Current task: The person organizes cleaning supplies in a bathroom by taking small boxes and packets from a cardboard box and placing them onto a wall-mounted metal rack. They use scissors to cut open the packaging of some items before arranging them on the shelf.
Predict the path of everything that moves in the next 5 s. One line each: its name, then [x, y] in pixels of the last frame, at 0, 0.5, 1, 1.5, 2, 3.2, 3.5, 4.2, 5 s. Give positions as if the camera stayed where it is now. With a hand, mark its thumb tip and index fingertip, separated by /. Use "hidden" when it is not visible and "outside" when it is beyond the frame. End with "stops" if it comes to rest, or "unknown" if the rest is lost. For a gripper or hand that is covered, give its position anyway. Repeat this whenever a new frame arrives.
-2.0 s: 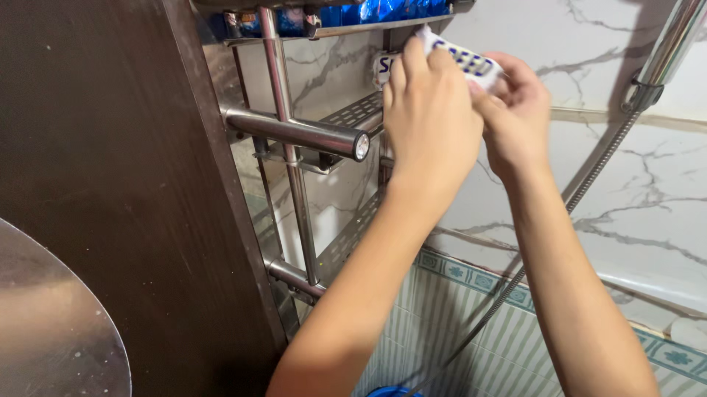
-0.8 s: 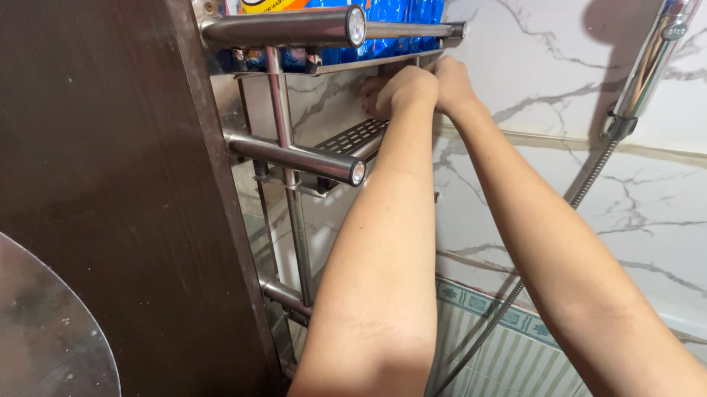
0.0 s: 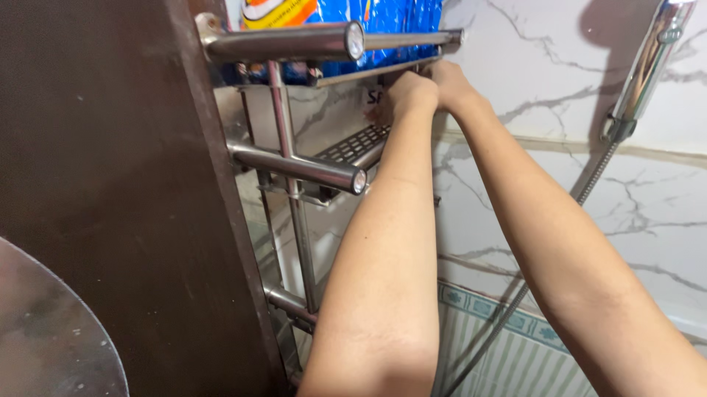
white Speed detergent bar: hidden hidden hidden hidden hidden hidden hidden outside [571, 394]
left hand: [423, 77]/[377, 93] [427, 94]/[415, 100] [424, 89]/[416, 100] [452, 89]/[434, 85] [654, 150]/[660, 114] outside outside outside outside/[514, 376]
right hand: [414, 92]/[422, 83] [419, 89]/[424, 79] [412, 100]/[421, 80] [512, 80]/[505, 80] outside outside outside outside outside/[625, 390]

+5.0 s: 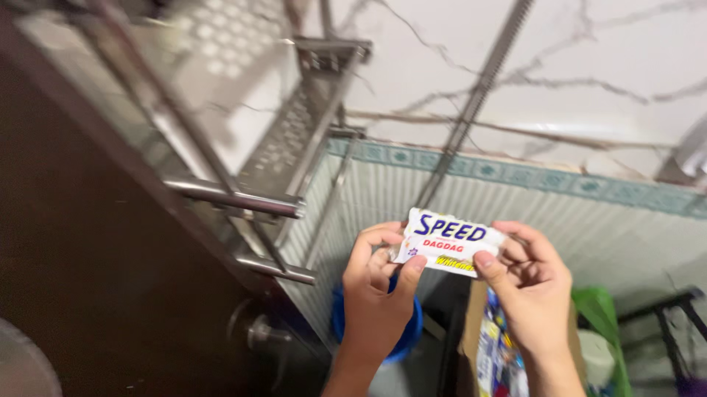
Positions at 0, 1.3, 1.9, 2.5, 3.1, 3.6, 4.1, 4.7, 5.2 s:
white Speed detergent bar: [447, 243] outside outside outside outside stops
left hand: [421, 259]/[400, 240] outside outside outside outside outside [472, 307]/[477, 299] [527, 358]/[527, 347] [512, 345]/[505, 315]
right hand: [484, 257]/[497, 224] outside outside outside outside [522, 20]/[531, 10] [611, 313]/[605, 308] outside/[545, 394] [501, 390]/[504, 383]

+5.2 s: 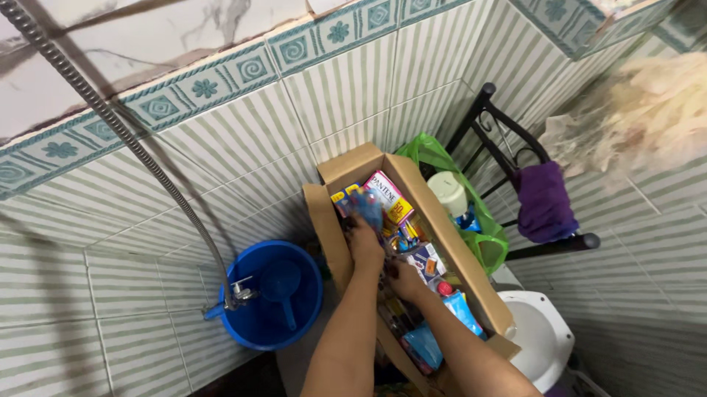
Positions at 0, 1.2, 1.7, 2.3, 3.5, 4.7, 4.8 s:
white Speed detergent bar: hidden [402, 271] [243, 379] hidden hidden hidden hidden
left hand: [371, 233]/[348, 211] [358, 320]/[352, 304] outside unknown
right hand: [387, 277]/[387, 267] [430, 255]/[413, 251] outside/[239, 377] unknown

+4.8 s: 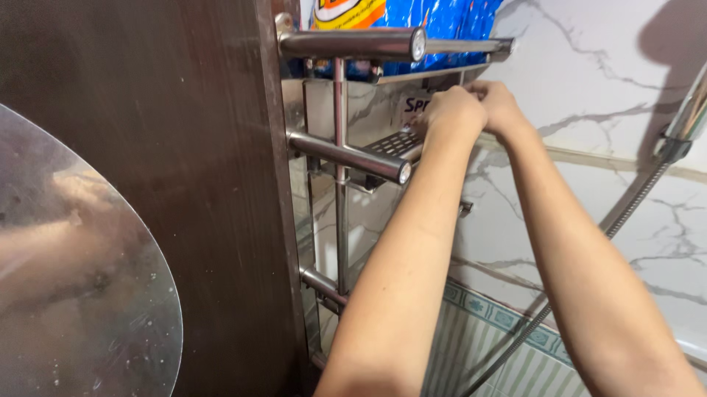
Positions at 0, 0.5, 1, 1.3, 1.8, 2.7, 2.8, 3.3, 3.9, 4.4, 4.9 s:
white Speed detergent bar: [414, 109] [425, 93] stops
white Speed detergent bar: hidden hidden hidden hidden hidden hidden hidden outside outside [606, 122] [484, 82]
left hand: [478, 105]/[462, 99] [539, 161]/[532, 168] outside outside outside outside outside outside outside [545, 177]/[566, 134] [494, 114]/[475, 104]
right hand: [458, 106]/[462, 94] [579, 258]/[592, 242] outside outside outside outside outside outside outside [574, 140]/[604, 117] [474, 91]/[477, 78]

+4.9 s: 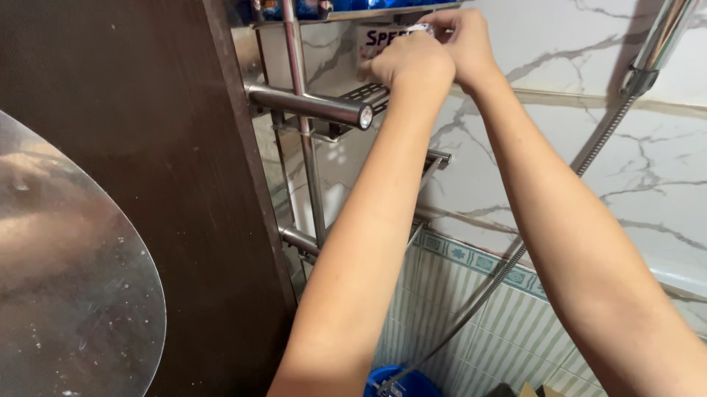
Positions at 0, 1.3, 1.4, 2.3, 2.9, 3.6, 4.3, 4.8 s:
white Speed detergent bar: [420, 30] [364, 51] [365, 50] [393, 46] stops
left hand: [431, 61]/[417, 53] [420, 49]/[404, 44] [420, 46]/[403, 43] [518, 115]/[514, 98] outside outside outside outside
right hand: [417, 41]/[421, 28] [413, 45]/[418, 28] [413, 47]/[418, 33] [569, 102]/[573, 89] outside outside outside outside

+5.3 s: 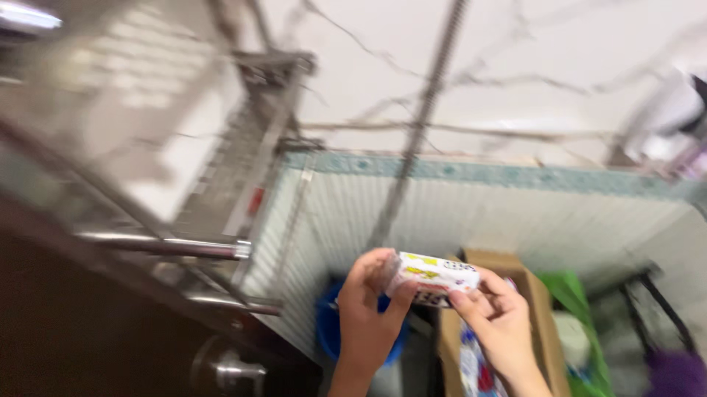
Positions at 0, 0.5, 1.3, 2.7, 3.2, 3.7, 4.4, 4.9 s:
white Speed detergent bar: [433, 278] [334, 103] outside hidden hidden hidden hidden hidden
left hand: [412, 282]/[394, 254] [286, 143]/[266, 101] outside [446, 11]/outside [475, 324]/[483, 312] outside [480, 368]/[474, 352] [488, 361]/[490, 358]
right hand: [459, 297]/[460, 271] [378, 161]/[397, 60] outside [443, 54]/[441, 48] unknown

